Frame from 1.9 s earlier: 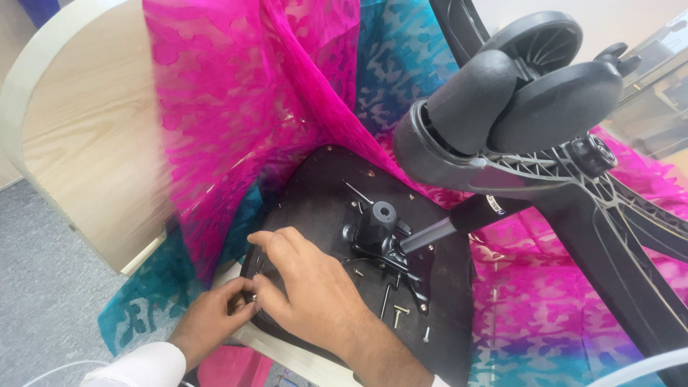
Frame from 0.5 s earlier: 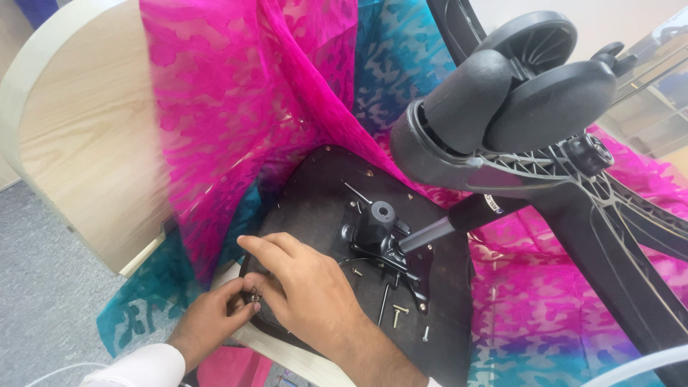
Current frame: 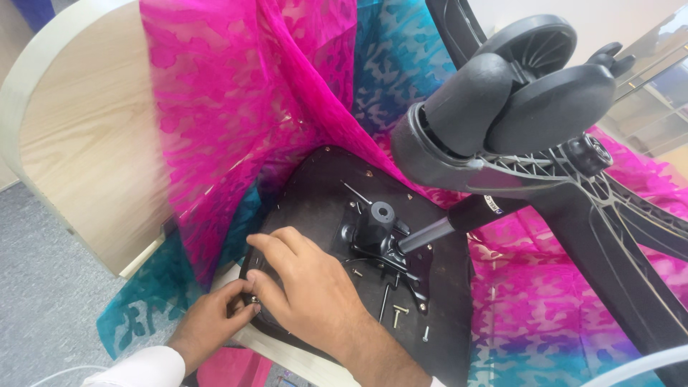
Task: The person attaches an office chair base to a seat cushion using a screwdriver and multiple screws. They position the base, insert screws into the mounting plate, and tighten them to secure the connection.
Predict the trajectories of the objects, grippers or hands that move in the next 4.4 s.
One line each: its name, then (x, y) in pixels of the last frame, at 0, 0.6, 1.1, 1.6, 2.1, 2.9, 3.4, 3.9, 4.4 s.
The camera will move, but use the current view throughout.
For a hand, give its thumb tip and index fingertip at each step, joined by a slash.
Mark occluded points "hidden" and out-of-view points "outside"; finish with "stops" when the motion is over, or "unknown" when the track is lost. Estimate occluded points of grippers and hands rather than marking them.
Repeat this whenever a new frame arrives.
thin metal hex key: (258, 263) (258, 277) (258, 289) hidden hidden hidden hidden hidden (261, 287)
right hand: (253, 279)/(252, 243) (248, 283)/(254, 248) (254, 277)/(246, 240) (250, 285)/(245, 250) (260, 282)/(245, 242) (263, 284)/(253, 226) (259, 279)/(246, 226) (260, 278)/(255, 232) (259, 277)/(252, 234)

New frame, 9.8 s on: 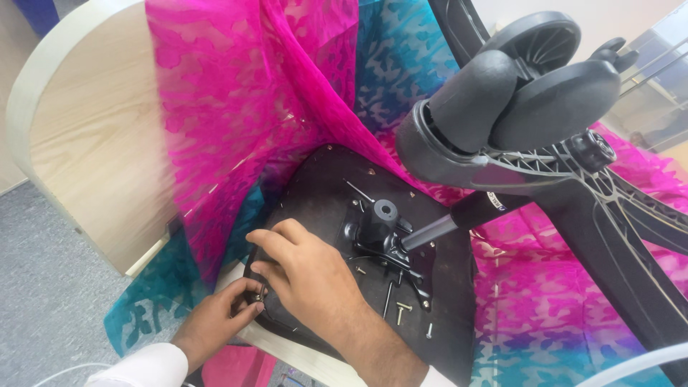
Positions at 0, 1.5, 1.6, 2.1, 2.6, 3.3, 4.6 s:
thin metal hex key: (263, 284) (260, 259) (260, 263) (262, 283) (261, 288) (259, 277) (267, 267)
right hand: (257, 270)/(252, 237) (249, 270)/(263, 248) (253, 269)/(257, 239) (253, 265)/(270, 248) (251, 275)/(254, 245) (263, 276)/(245, 242) (265, 275)/(246, 235)

